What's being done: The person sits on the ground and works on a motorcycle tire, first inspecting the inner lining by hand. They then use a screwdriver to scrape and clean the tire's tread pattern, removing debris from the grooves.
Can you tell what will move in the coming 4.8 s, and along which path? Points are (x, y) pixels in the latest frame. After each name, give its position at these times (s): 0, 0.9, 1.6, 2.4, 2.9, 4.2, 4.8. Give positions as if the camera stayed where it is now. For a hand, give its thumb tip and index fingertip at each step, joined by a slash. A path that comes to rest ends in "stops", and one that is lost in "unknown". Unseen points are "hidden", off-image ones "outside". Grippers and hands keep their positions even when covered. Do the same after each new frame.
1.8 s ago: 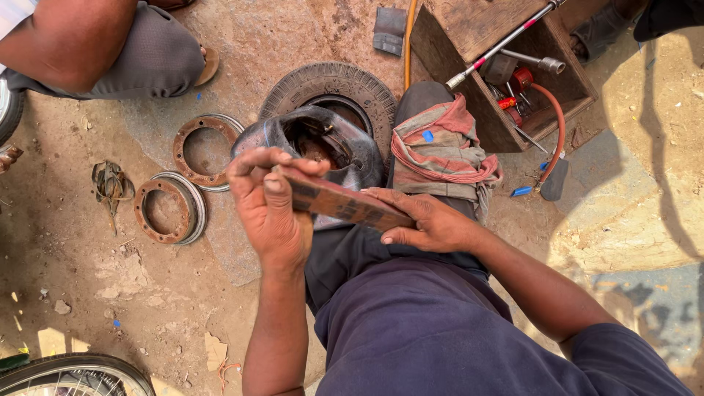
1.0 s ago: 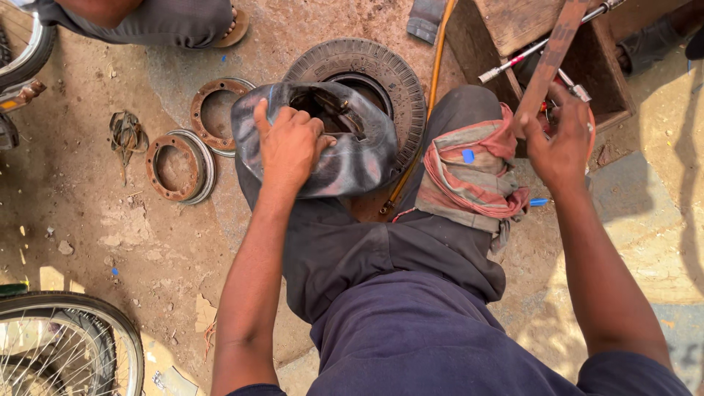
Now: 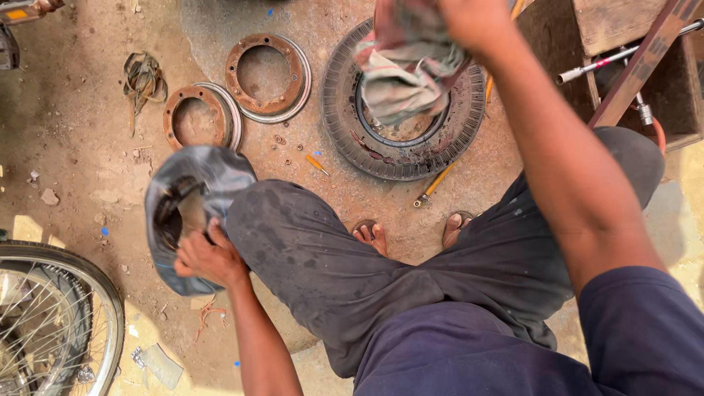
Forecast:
black rubber inner tube: (198, 218) (240, 202) stops
red and grey rag: (407, 66) (407, 89) hidden hidden (392, 122) (377, 145) hidden
small black tire: (403, 99) (414, 96) (435, 97) (406, 112) (406, 104) (410, 93) (416, 103)
left hand: (215, 217)/(208, 236) (334, 93)/(328, 77) (449, 75)/(403, 15) (438, 95)/(396, 28) (433, 87)/(387, 21) (414, 94)/(364, 33) (433, 117)/(395, 42)
right hand: (436, 5)/outside (364, 97)/(369, 91) (412, 118)/(397, 89) (367, 159)/(366, 135) (366, 180)/(366, 154) (382, 180)/(366, 149) (374, 179)/(360, 148)

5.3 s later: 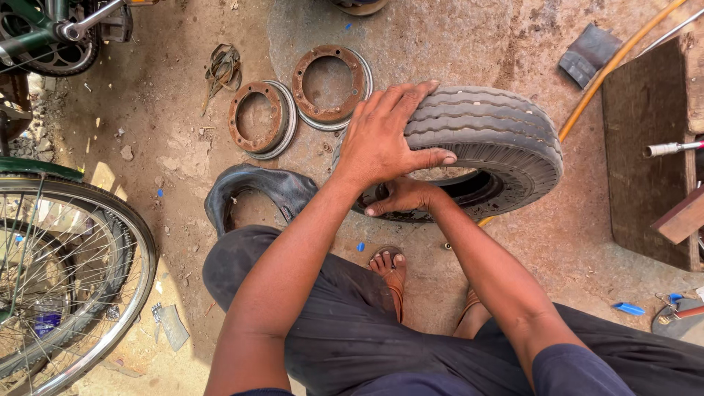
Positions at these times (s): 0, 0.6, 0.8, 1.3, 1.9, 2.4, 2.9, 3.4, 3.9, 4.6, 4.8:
red and grey rag: hidden (385, 186) (382, 184) hidden hidden hidden hidden hidden hidden hidden (424, 178)
small black tire: (453, 154) (445, 144) (447, 143) (446, 143) (460, 139) (460, 147) (471, 149) (468, 141) (465, 145) (493, 140) (495, 141)
left hand: (451, 167)/(429, 85) (430, 150)/(395, 74) (439, 150)/(402, 74) (434, 145)/(392, 72) (459, 153)/(429, 73) (457, 145)/(422, 71) (420, 99)/(427, 83) (411, 90)/(415, 83) (423, 98)/(421, 85) (474, 158)/(466, 75) (476, 160)/(470, 73)
right hand: (369, 218)/(373, 181) (377, 224)/(374, 198) (372, 222)/(384, 200) (481, 152)/(443, 110) (420, 173)/(406, 155) (388, 224)/(375, 196) (524, 155)/(481, 100) (434, 152)/(401, 132) (393, 210)/(390, 195) (405, 212)/(402, 189) (421, 218)/(416, 193)

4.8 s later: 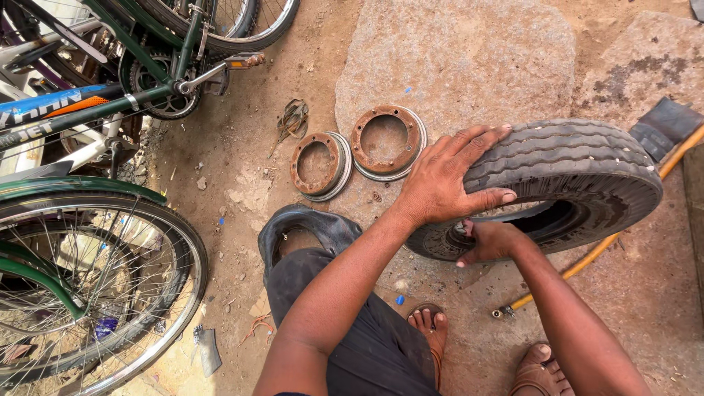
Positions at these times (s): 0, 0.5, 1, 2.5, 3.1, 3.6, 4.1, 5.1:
small black tire: (537, 192) (526, 188) (515, 188) (517, 208) (513, 207) (502, 207) (512, 206) (532, 203)
left hand: (511, 205)/(504, 126) (503, 196)/(493, 121) (483, 184)/(470, 121) (511, 199)/(492, 132) (508, 205)/(495, 133) (503, 203)/(487, 135) (500, 201)/(485, 133) (503, 194)/(499, 144)
right hand: (461, 267)/(458, 242) (509, 205)/(471, 157) (464, 245)/(455, 222) (516, 203)/(484, 177) (427, 252)/(425, 240) (432, 266)/(435, 243) (475, 214)/(437, 192) (549, 211)/(490, 161)

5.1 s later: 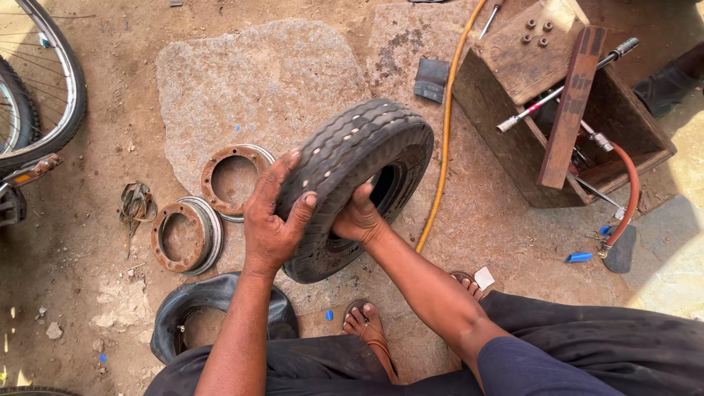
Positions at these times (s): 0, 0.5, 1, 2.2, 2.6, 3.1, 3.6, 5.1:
small black tire: (354, 189) (350, 192) (349, 190) (348, 185) (351, 184) (341, 196) (350, 188) (339, 188)
left hand: (321, 197)/(298, 156) (319, 184)/(289, 148) (315, 184)/(288, 147) (305, 178)/(281, 146) (305, 177)/(283, 149) (321, 176)/(278, 141) (318, 180)/(285, 143) (296, 183)/(265, 149)
right hand: (371, 188)/(313, 168) (369, 200)/(311, 186) (317, 273)/(303, 250) (371, 187)/(312, 165) (323, 277)/(304, 252) (378, 160)/(327, 141) (336, 274)/(326, 252) (307, 253)/(286, 229)

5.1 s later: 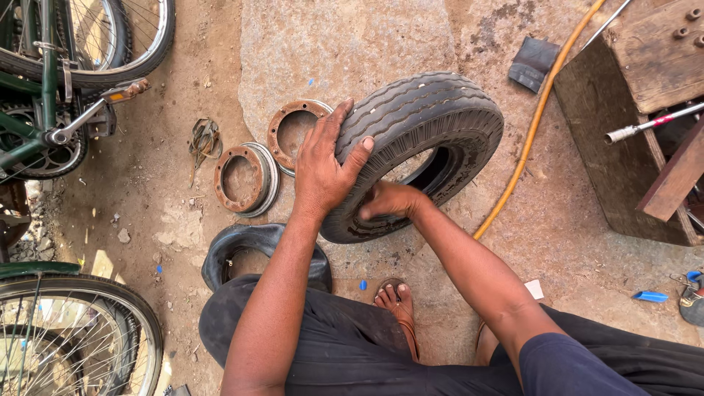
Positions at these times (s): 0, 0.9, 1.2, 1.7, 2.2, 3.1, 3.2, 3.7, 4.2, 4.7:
red and grey rag: hidden hidden hidden (460, 202) (605, 193) stops
small black tire: (410, 157) (417, 164) (419, 167) (417, 175) (414, 159) (489, 151) (487, 150) (486, 145) (458, 175) (458, 176)
left hand: (373, 141)/(349, 99) (383, 147)/(359, 102) (388, 139)/(363, 97) (397, 110)/(372, 80) (401, 77)/(361, 70) (432, 141)/(468, 103) (437, 141)/(470, 105) (437, 153)/(465, 111) (395, 156)/(425, 115) (413, 175)/(449, 137)
right hand: (361, 215)/(343, 187) (360, 222)/(351, 202) (395, 220)/(391, 203) (525, 212)/(527, 202) (479, 216)/(478, 140) (461, 143)/(502, 76) (463, 143)/(503, 74) (457, 150)/(491, 79) (455, 158)/(467, 108) (461, 145)/(476, 103)

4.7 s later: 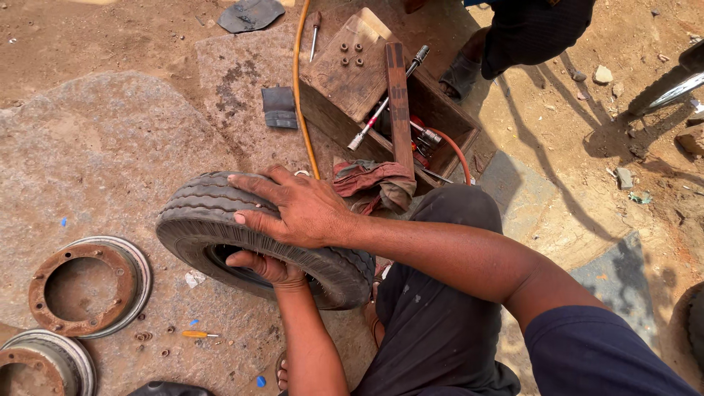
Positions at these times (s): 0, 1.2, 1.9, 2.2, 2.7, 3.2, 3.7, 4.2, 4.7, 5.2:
small black tire: (266, 240) (266, 251) (266, 246) (267, 251) (273, 254) (271, 253) (274, 244) (265, 256) (266, 259) (256, 258)
left hand: (228, 262)/(241, 207) (204, 276)/(215, 214) (238, 269)/(254, 215) (198, 270)/(217, 217) (219, 267)/(236, 214) (244, 274)/(266, 218) (242, 269)/(268, 217) (206, 277)/(225, 225) (236, 275)/(258, 227) (225, 283)/(248, 227)
right hand: (242, 222)/(234, 177) (224, 241)/(222, 190) (223, 223)/(222, 184) (228, 235)/(224, 187) (226, 228)/(226, 188) (252, 160)/(237, 165) (255, 162)/(230, 156) (233, 227)/(228, 196) (234, 219)/(228, 203) (241, 194)/(220, 189)

